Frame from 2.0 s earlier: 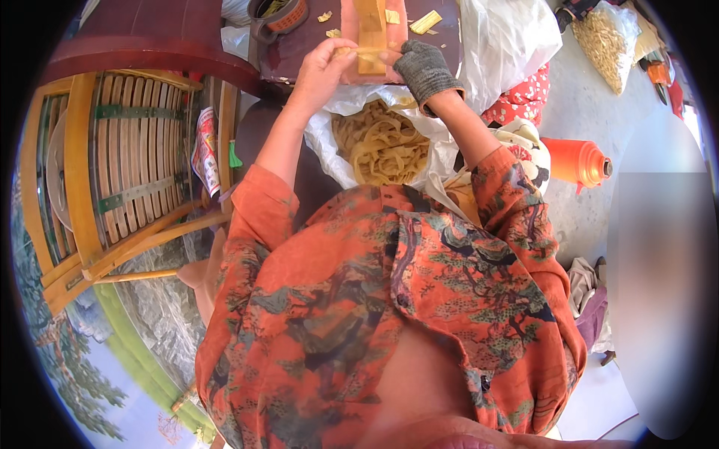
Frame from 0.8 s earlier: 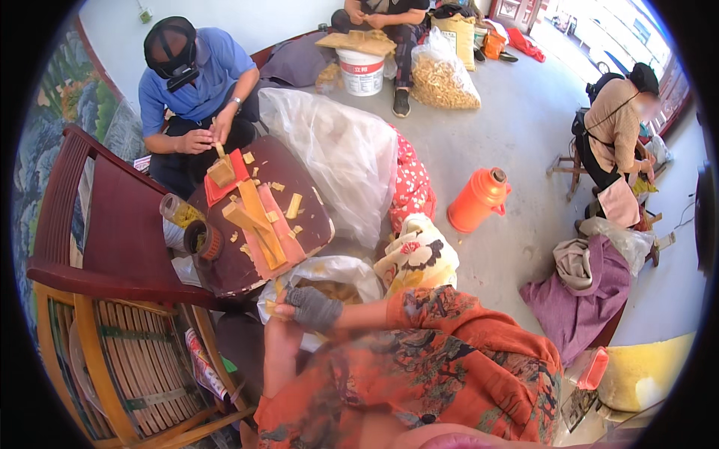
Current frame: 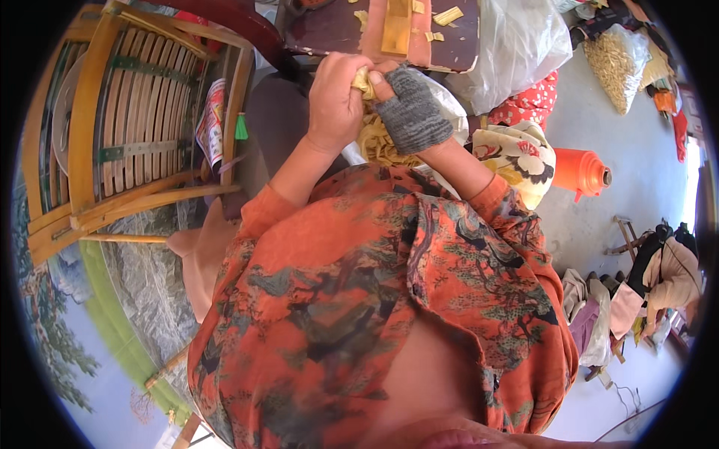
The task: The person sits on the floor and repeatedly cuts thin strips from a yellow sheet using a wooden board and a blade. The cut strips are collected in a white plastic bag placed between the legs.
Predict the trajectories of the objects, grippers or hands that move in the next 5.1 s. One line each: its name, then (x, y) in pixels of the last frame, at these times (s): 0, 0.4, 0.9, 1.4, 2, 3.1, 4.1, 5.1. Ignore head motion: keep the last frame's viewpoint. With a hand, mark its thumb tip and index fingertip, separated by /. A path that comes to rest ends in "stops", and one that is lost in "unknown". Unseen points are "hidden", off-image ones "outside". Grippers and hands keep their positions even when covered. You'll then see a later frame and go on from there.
yellow tofu skin strip: (363, 82) (380, 67) (388, 65) (419, 85) hidden (382, 68) (383, 56) (377, 54)
left hand: (355, 77)/(368, 64) (371, 69)/(381, 63) (384, 69)/(389, 68) (407, 78)/(395, 109) (371, 99)/(383, 87) (364, 49)/(382, 46) (380, 57)/(382, 55) (366, 60)/(370, 57)
right hand: (362, 88)/(371, 72) (387, 77)/(389, 64) (396, 67)/(392, 73) (408, 63)/(419, 62) (370, 102)/(376, 101) (391, 79)/(383, 93) (397, 51)/(404, 64) (411, 44)/(413, 48)

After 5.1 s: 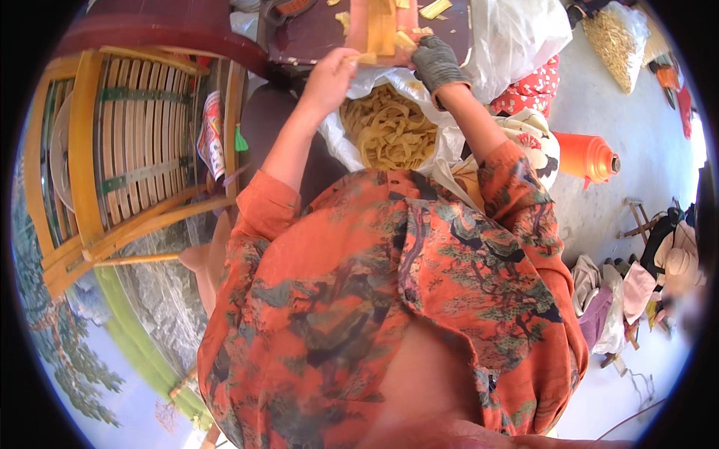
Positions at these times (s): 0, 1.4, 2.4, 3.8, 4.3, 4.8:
yellow tofu skin strip: hidden hidden (462, 95) (363, 88) (359, 112) (369, 95)
left hand: (355, 65)/(359, 61) (354, 109)/(335, 93) (371, 117)/(367, 119) (369, 91)/(373, 82) (358, 89)/(379, 98) (373, 103)/(384, 99)
right hand: (401, 44)/(404, 46) (389, 116)/(386, 100) (595, 88)/(557, 90) (376, 108)/(381, 83) (366, 119)/(363, 109) (371, 89)/(378, 86)

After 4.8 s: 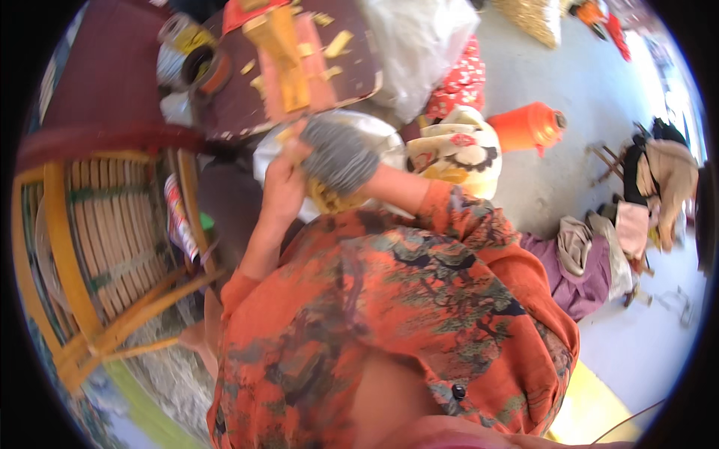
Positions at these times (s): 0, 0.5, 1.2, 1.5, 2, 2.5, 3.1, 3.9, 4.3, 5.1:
yellow tofu skin strip: (294, 152) (285, 140) (294, 119) (304, 118) (311, 143) (282, 111) (291, 73) (286, 144) (290, 149) (288, 122)
left hand: (301, 157)/(311, 149) (284, 131)/(282, 125) (295, 131)/(297, 131) (275, 126)/(275, 122) (298, 158)/(304, 137) (279, 110)/(284, 106) (275, 81)/(277, 84) (298, 138)/(309, 129) (269, 138)/(274, 123) (285, 130)/(285, 127)
right hand: (292, 147)/(298, 142) (287, 153)/(298, 139) (300, 119)/(298, 128) (330, 91)/(331, 105) (308, 156)/(318, 163) (297, 119)/(307, 113) (304, 72)/(312, 70) (285, 138)/(287, 142) (283, 121)/(286, 143) (296, 116)/(299, 127)

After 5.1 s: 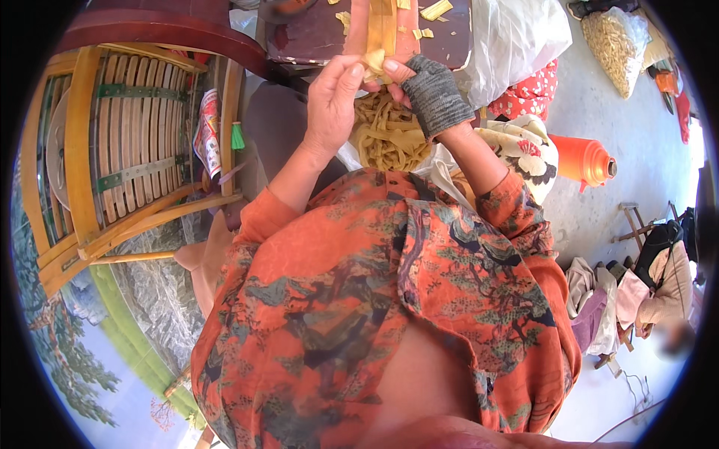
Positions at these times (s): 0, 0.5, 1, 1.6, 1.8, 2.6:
yellow tofu skin strip: (374, 64) (385, 62) (379, 86) (372, 117) (375, 95) (383, 28)
left hand: (369, 71)/(369, 69) (349, 68)/(344, 54) (380, 123)/(375, 117) (361, 124)/(363, 116) (370, 116)/(358, 109) (366, 31)/(369, 28)
right hand: (387, 61)/(382, 74) (419, 49)/(415, 58) (385, 118)/(396, 110) (381, 123)/(386, 115) (374, 125)/(380, 114) (394, 35)/(407, 31)

